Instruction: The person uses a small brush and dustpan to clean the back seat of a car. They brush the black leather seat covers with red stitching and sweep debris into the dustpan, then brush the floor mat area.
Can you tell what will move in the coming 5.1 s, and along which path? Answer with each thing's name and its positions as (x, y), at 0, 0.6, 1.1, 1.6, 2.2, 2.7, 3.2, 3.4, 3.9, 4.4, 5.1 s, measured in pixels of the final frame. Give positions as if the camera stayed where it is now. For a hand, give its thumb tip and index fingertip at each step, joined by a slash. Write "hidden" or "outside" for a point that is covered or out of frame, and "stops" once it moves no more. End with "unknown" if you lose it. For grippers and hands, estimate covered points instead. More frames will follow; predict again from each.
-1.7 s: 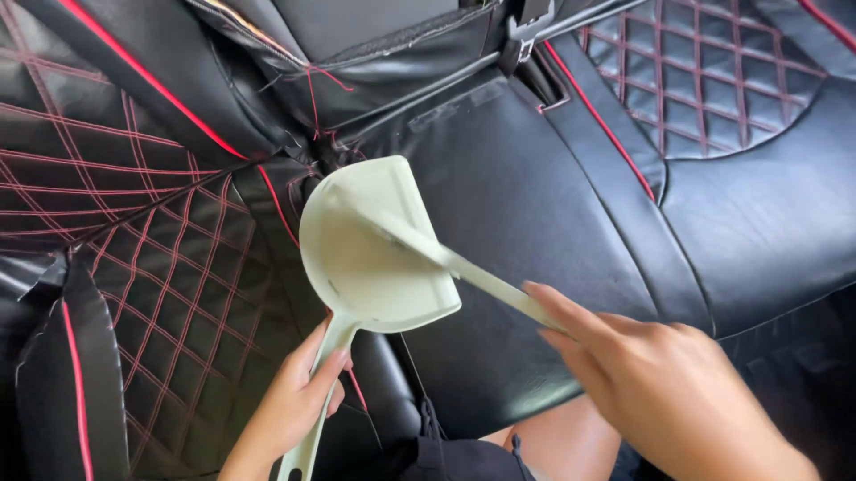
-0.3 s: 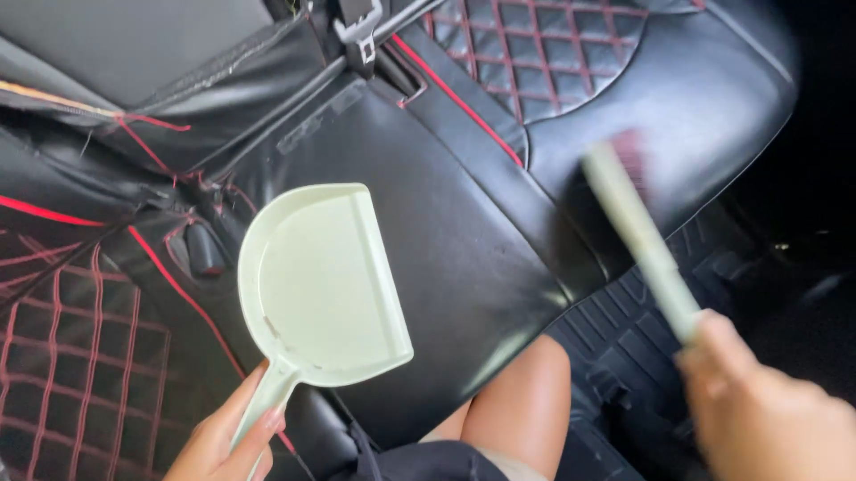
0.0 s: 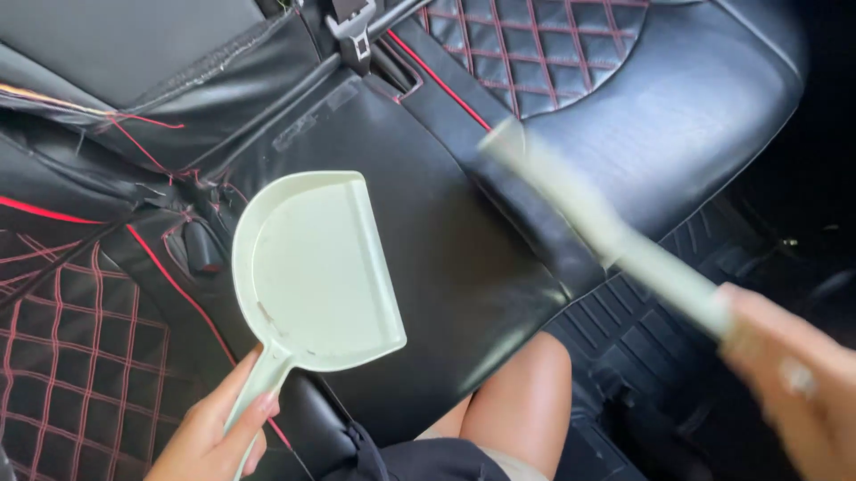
pale green dustpan: (314, 281) (320, 293) (277, 293) (265, 279) (264, 283) (295, 253) (340, 243) (348, 242) (390, 232) (388, 241) (423, 221)
pale green hand brush with dark bristles: (588, 216) (606, 101) (427, 146) (305, 220) (376, 188) (466, 193) (463, 200) (469, 214) (658, 185) (748, 142) (664, 218)
left hand: (273, 395)/(278, 335) (282, 403)/(290, 348) (244, 401)/(268, 379) (237, 384)/(257, 356) (237, 384)/(263, 372) (271, 357)/(284, 317) (311, 341)/(320, 299) (319, 337)/(329, 302) (347, 325)/(361, 294) (341, 334)/(356, 304) (376, 309)/(390, 287)
right hand: (733, 367)/(713, 308) (708, 212)/(710, 180) (574, 214)/(556, 167) (423, 265)/(402, 229) (481, 252)/(467, 209) (551, 299)/(543, 247) (544, 313)/(534, 260) (564, 326)/(553, 271) (673, 313)/(688, 268) (754, 287)/(774, 250) (715, 351)/(718, 309)

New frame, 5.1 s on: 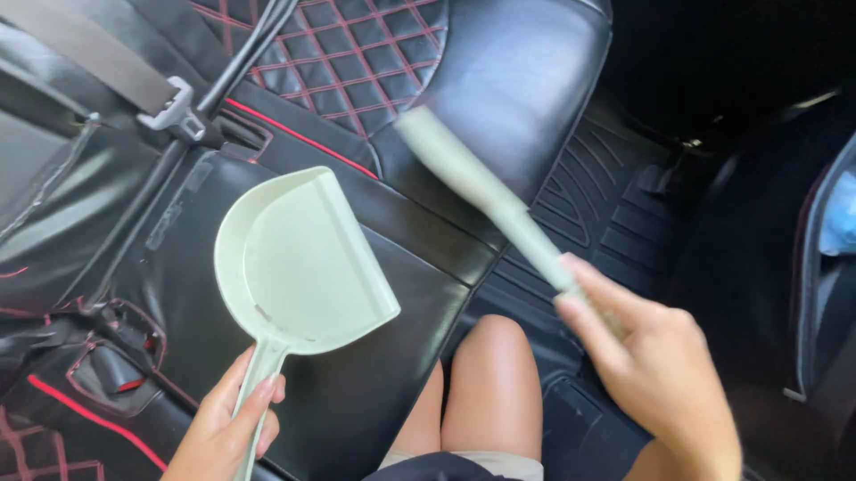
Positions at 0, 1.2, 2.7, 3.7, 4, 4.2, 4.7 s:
pale green dustpan: (300, 273) (520, 125) (434, 176) (638, 160) (611, 185) (611, 141) (619, 144)
pale green hand brush with dark bristles: (492, 198) (638, 174) (576, 214) (615, 274) (632, 253) (609, 245) (565, 148)
left hand: (272, 377)/(291, 346) (477, 196)/(483, 177) (382, 269)/(385, 235) (600, 224)/(597, 188) (583, 236)/(579, 207) (578, 217)/(577, 179) (575, 213)/(581, 172)
right hand: (572, 307)/(570, 265) (639, 214)/(643, 209) (606, 255)/(601, 252) (611, 280)/(616, 280) (614, 285)/(624, 278) (619, 258)/(618, 254) (597, 229)/(595, 220)

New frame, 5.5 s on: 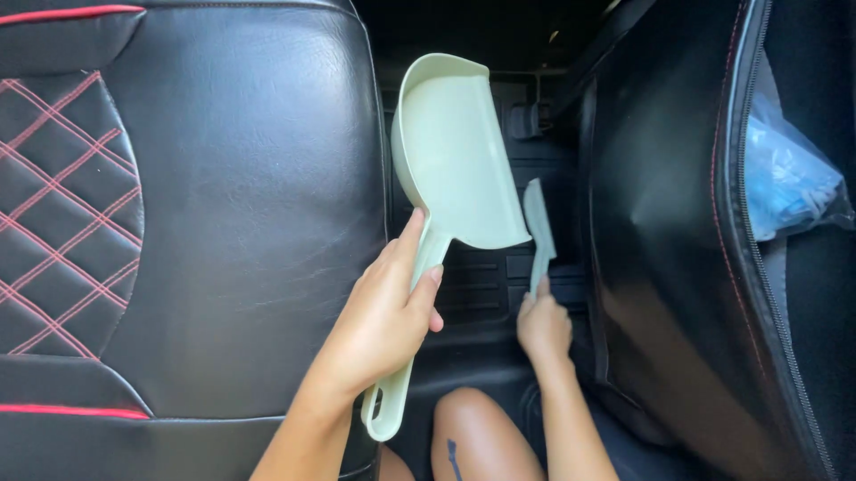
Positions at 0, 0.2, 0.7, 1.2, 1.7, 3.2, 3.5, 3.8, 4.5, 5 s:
pale green dustpan: (452, 163) (471, 175) (474, 189) (462, 149) (452, 146) (451, 156) (447, 163) (446, 155) (448, 159) (453, 144)
pale green hand brush with dark bristles: (542, 234) (504, 276) (529, 287) (527, 249) (447, 285) (535, 259) (463, 299) (567, 205) (556, 192) (534, 239)
left hand: (435, 271)/(420, 212) (438, 278)/(435, 213) (437, 289)/(433, 227) (428, 265)/(419, 195) (421, 263)/(415, 193) (418, 263)/(423, 193) (415, 272)/(420, 203) (413, 265)/(418, 196) (414, 269)/(420, 200) (417, 260)/(415, 191)
right hand: (529, 295)/(542, 276) (515, 306)/(519, 283) (531, 308)/(538, 288) (528, 279)/(536, 260) (463, 326)/(461, 330) (541, 315)/(542, 305) (483, 353)/(482, 341) (545, 274)/(557, 272) (541, 248)/(549, 251) (523, 254)/(535, 235)

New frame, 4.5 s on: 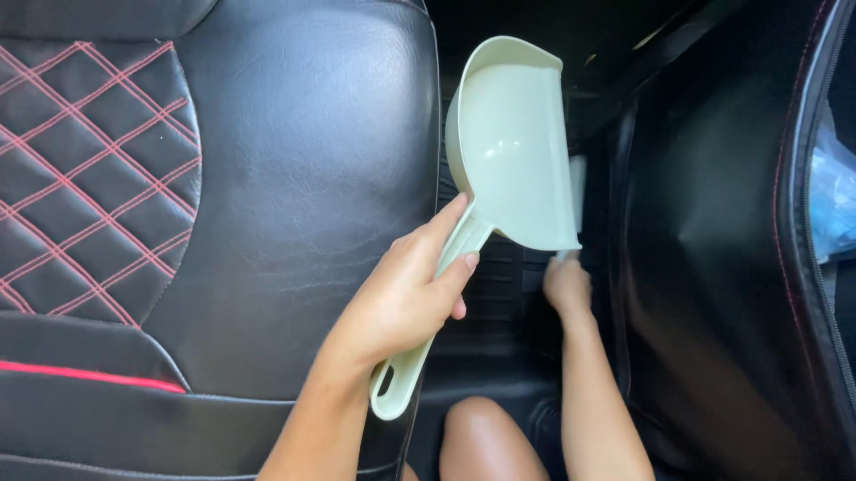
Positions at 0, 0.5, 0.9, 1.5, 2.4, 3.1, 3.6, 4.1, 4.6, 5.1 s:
pale green dustpan: (508, 155) (515, 140) (511, 135) (481, 114) (485, 126) (411, 199) (384, 312) (383, 348) outside outside
pale green hand brush with dark bristles: (576, 207) (555, 250) (516, 247) (460, 296) (486, 214) (519, 249) (479, 361) (531, 345) (524, 395) (501, 453)
left hand: (467, 258)/(472, 194) (470, 250)/(468, 185) (468, 242)/(458, 177) (452, 235)/(431, 160) (450, 225)/(441, 151) (409, 327)/(378, 256) (372, 404)/(349, 333) (383, 400)/(357, 335) (387, 416)/(377, 433) (392, 410)/(374, 427)
right hand: (558, 261)/(564, 264) (544, 264)/(555, 246) (527, 261)/(519, 250) (502, 339)/(494, 312) (496, 265)/(496, 248) (578, 355)/(575, 331) (540, 415)/(544, 433) (568, 388)/(568, 406) (575, 444)/(580, 470) outside

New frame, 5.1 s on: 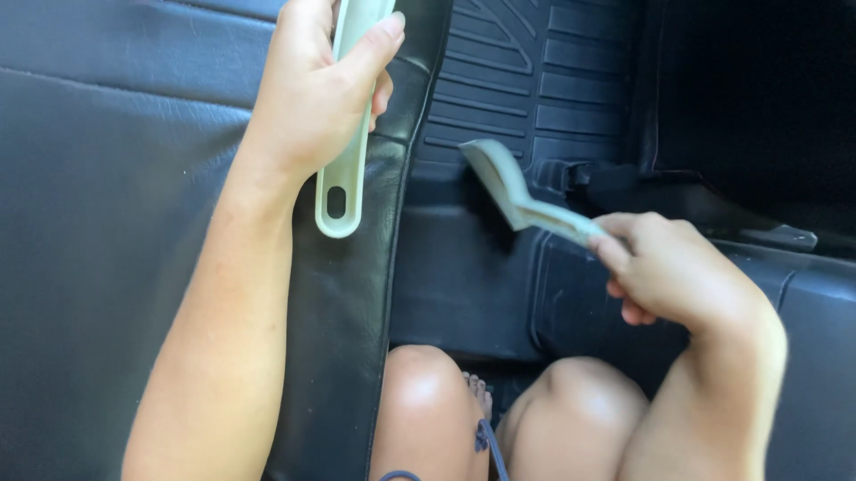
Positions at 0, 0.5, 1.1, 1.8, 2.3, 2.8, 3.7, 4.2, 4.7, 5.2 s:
pale green dustpan: (348, 140) (348, 145) (359, 132) outside outside outside (258, 32) outside outside outside
pale green hand brush with dark bristles: (512, 198) (454, 253) (528, 243) (562, 232) (501, 219) (427, 287) (476, 213) (503, 110) outside (348, 134)
left hand: (401, 18)/(378, 38) (403, 21)/(388, 31) (409, 22)/(393, 27) (408, 36)/outside (405, 38)/outside (407, 37)/outside (292, 252)/(261, 162) outside outside outside/(2, 456)
right hand: (595, 240)/(579, 259) (564, 297)/(546, 323) (615, 321)/(607, 329) (585, 308)/(596, 314) (591, 290)/(584, 286) (499, 313)/(483, 320) (560, 257)/(567, 270) unknown

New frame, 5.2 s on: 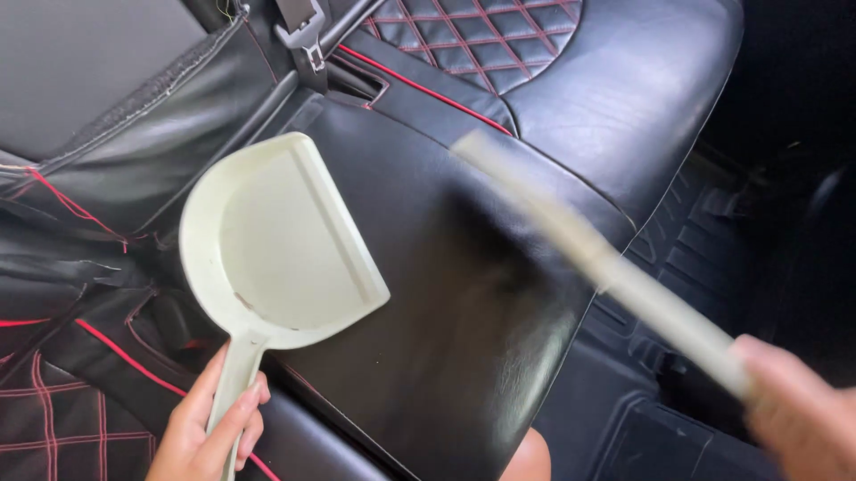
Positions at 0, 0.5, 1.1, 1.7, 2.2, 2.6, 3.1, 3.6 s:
pale green dustpan: (277, 251) (309, 279) (337, 281) (461, 176) (594, 181) (582, 217) (586, 193) (592, 186)
pale green hand brush with dark bristles: (575, 240) (479, 280) (405, 274) (472, 198) (555, 205) (582, 224) (580, 199) (586, 194)
left hand: (253, 389)/(253, 330) (255, 419)/(261, 352) (279, 399)/(287, 332) (450, 332)/(430, 267) (581, 335)/(547, 271) (574, 323)/(571, 285) (512, 262)/(526, 260) (504, 264)/(515, 256)
right hand: (741, 311)/(754, 314) (635, 464)/(654, 363) (575, 434)/(576, 401) (485, 412)/(508, 365) (506, 356)/(514, 329) (519, 359)/(512, 325) (531, 337)/(569, 293) (524, 333)/(564, 283)

